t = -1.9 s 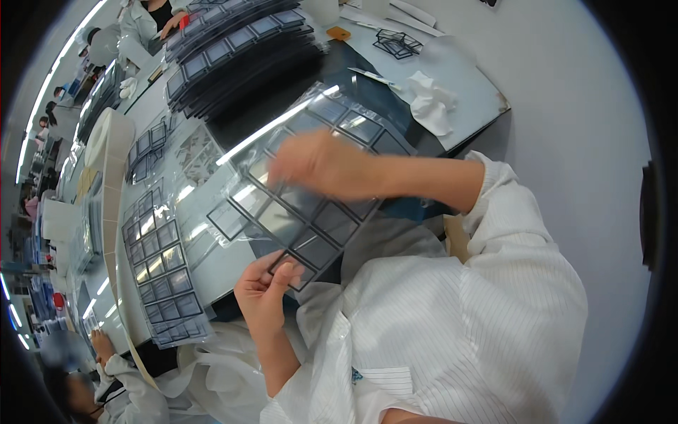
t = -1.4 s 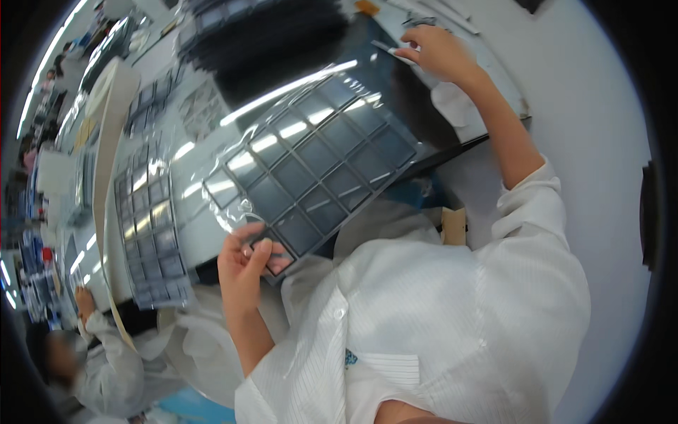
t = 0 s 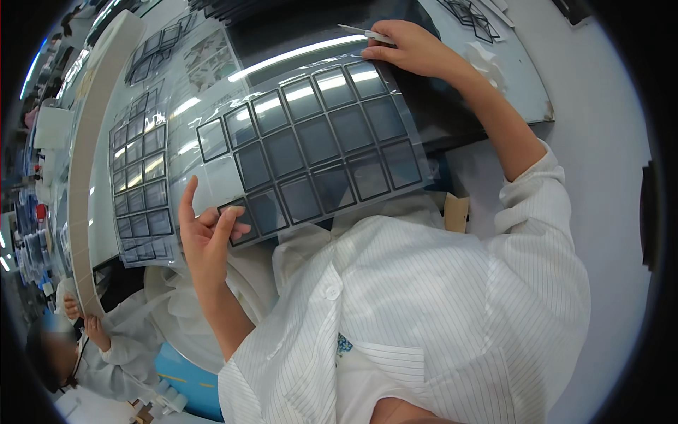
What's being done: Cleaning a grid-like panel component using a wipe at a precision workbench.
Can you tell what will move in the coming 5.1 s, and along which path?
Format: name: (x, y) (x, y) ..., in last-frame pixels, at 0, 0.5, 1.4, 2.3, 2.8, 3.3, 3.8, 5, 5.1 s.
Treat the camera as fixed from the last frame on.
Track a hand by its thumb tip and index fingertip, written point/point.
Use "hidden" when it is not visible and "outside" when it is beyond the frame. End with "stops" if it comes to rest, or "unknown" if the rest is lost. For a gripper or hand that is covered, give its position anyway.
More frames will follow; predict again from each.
clear sheet with grid of black frames: (307, 143) (326, 146) (309, 157) (328, 148) (326, 147) (329, 150) (317, 151) (310, 157) (311, 155)
slim white-handled blade tool: (368, 34) (391, 41) (275, 171) (478, 15) (457, 39) stops
white cleaning wipe: (484, 64) (484, 64) (484, 64) (484, 64) (450, 151) (341, 209) (315, 224) (319, 254) (333, 248)
left hand: (230, 209)/(198, 179) (244, 207)/(217, 170) (249, 213)/(226, 174) (236, 209)/(213, 179) (246, 232)/(256, 216) (280, 215)/(300, 238) (287, 217)/(315, 252) (274, 222)/(302, 261) (274, 221)/(302, 259)
right hand: (364, 53)/(378, 45) (396, 54)/(412, 53) (322, 142)/(312, 131) (490, 12)/(495, 13) (481, 156)/(476, 152) (344, 208)/(333, 206) (287, 208)/(285, 211) (317, 236)/(310, 228) (346, 230)/(344, 225)

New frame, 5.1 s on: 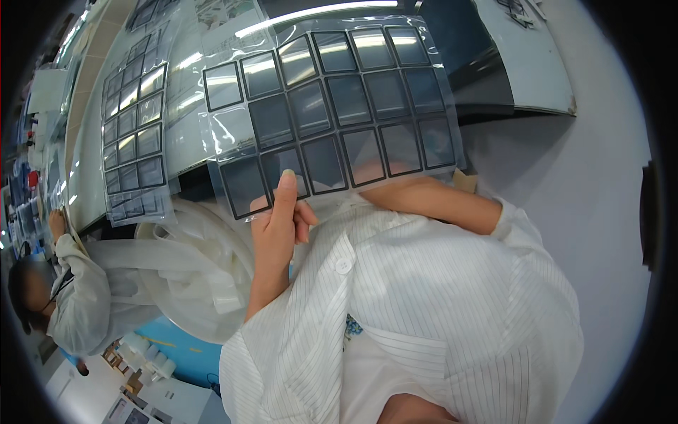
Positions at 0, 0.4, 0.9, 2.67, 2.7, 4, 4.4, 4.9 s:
white cleaning wipe: (350, 206) (446, 172) (426, 195) (360, 127) (364, 127) (382, 93) (429, 106) (382, 100)
left hand: (283, 172)/(309, 217) (263, 166)/(298, 181) (310, 150)/(322, 139) (318, 147)/(357, 168) stops
right hand: (355, 191)/(352, 186) (422, 198)/(429, 189) (421, 216)/(409, 204) (375, 135)/(363, 121) (375, 129)/(367, 115) (357, 39)/(363, 38) (394, 74)/(395, 70) (353, 118)/(353, 106)

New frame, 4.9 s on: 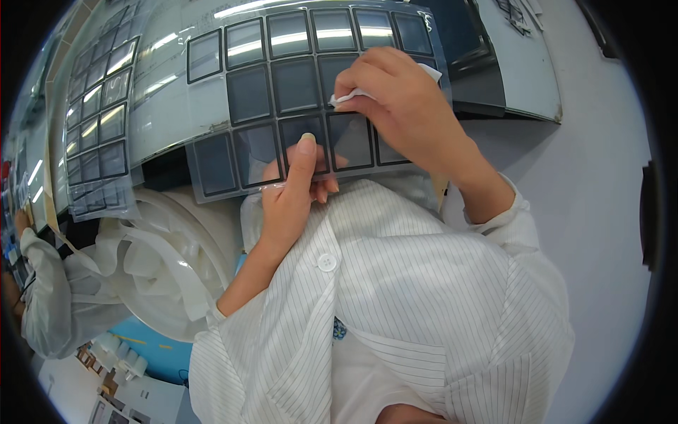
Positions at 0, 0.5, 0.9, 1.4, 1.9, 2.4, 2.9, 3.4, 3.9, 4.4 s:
white cleaning wipe: (381, 87) (419, 83) (359, 101) (423, 78) (422, 73) (428, 73) (422, 72) stops
right hand: (341, 105)/(343, 92) (334, 109)/(331, 100) (356, 105)/(358, 97) (335, 106)/(334, 98) (347, 104)/(345, 99) (367, 114)/(339, 103) (374, 120)/(336, 106) (369, 119)/(335, 105) stops

